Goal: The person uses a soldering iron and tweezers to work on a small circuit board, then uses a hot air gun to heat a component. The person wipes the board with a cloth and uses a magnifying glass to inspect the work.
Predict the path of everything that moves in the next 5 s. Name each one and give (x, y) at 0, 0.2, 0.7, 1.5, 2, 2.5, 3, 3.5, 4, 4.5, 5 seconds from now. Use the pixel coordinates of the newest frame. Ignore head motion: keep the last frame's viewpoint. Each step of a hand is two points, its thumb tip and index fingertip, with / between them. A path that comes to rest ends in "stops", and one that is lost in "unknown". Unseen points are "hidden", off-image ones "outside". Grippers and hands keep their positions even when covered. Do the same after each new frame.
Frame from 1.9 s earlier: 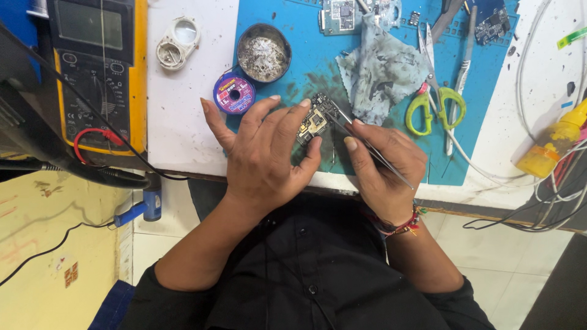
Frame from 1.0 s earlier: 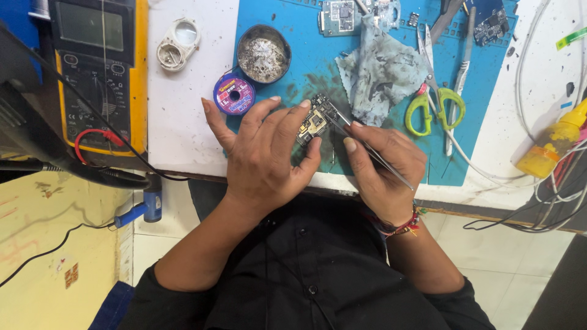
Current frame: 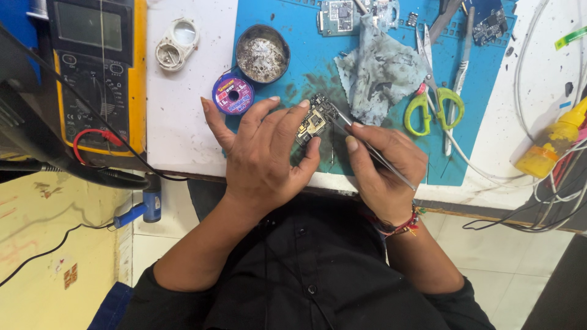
metal tweezers: (371, 148) (372, 148) (370, 150) (383, 143) (394, 148) (385, 162) (368, 175) (348, 183) (371, 166) (365, 165) (387, 167)
round metal flux tin: (262, 54) (262, 54) (262, 54) (262, 54) (270, 60) (305, 129) (307, 135) (307, 136) (310, 138) (313, 141) (299, 122)
left hand: (317, 138)/(304, 103) (317, 138)/(304, 103) (317, 139)/(304, 104) (312, 137)/(294, 103) (286, 90)/(245, 37) (319, 144)/(282, 115) (315, 143)/(293, 127) (316, 147)/(293, 122) (325, 156)/(288, 115) (326, 161)/(291, 118) (317, 143)/(272, 95)
right hand: (352, 140)/(356, 126) (353, 140)/(356, 126) (352, 141)/(355, 127) (368, 138)/(374, 122) (372, 142)/(385, 121) (371, 155)/(379, 142) (351, 159)/(356, 157) (334, 162)/(336, 159) (353, 156)/(358, 149) (347, 156)/(353, 146) (373, 160)/(379, 150)

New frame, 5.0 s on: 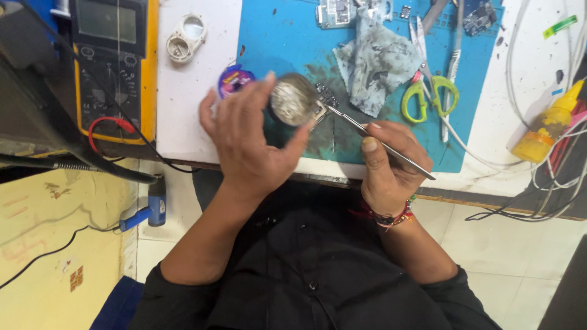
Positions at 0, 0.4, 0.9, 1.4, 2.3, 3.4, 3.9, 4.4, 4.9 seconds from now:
metal tweezers: (380, 143) (370, 135) (366, 134) (368, 140) (358, 140) (357, 140) stops
round metal flux tin: (293, 100) (236, 55) stops
blue solder wick spool: (236, 82) (188, 41) (190, 48) stops
left hand: (312, 123)/(268, 75) (274, 84)/(223, 39) (308, 126)/(294, 113) stops
right hand: (366, 138)/(371, 127) (352, 128)/(359, 115) (346, 127)/(353, 114) (351, 134)/(355, 120) (346, 135)/(349, 121) stops

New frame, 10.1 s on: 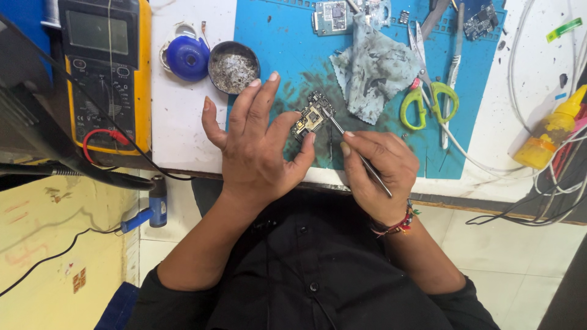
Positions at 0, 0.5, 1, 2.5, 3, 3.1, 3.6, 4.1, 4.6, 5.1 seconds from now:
metal tweezers: (356, 151) (361, 155) (354, 180) (231, 84) (237, 85) (237, 85) (242, 83) (248, 83) (265, 90) (274, 91)
green soldering iron: hidden hidden hidden hidden (501, 66) (499, 67) (514, 52) (535, 42) (377, 154) (362, 156)
left hand: (310, 133)/(293, 121) (310, 136)/(293, 121) (318, 147)/(336, 140) (278, 92)/(271, 81) (285, 92)/(280, 81) (286, 93)/(279, 82) (289, 95)/(283, 84) (292, 94)/(287, 86) (300, 96)/(296, 92) (304, 96)/(298, 89)
right hand: (346, 147)/(348, 134) (351, 148)/(354, 139) (345, 177)/(365, 165) outside (474, 54)/(481, 51) (478, 54)/(482, 50) (486, 51)/(490, 44) (512, 39)/(517, 37) (363, 140)/(373, 134) (347, 145)/(355, 142)

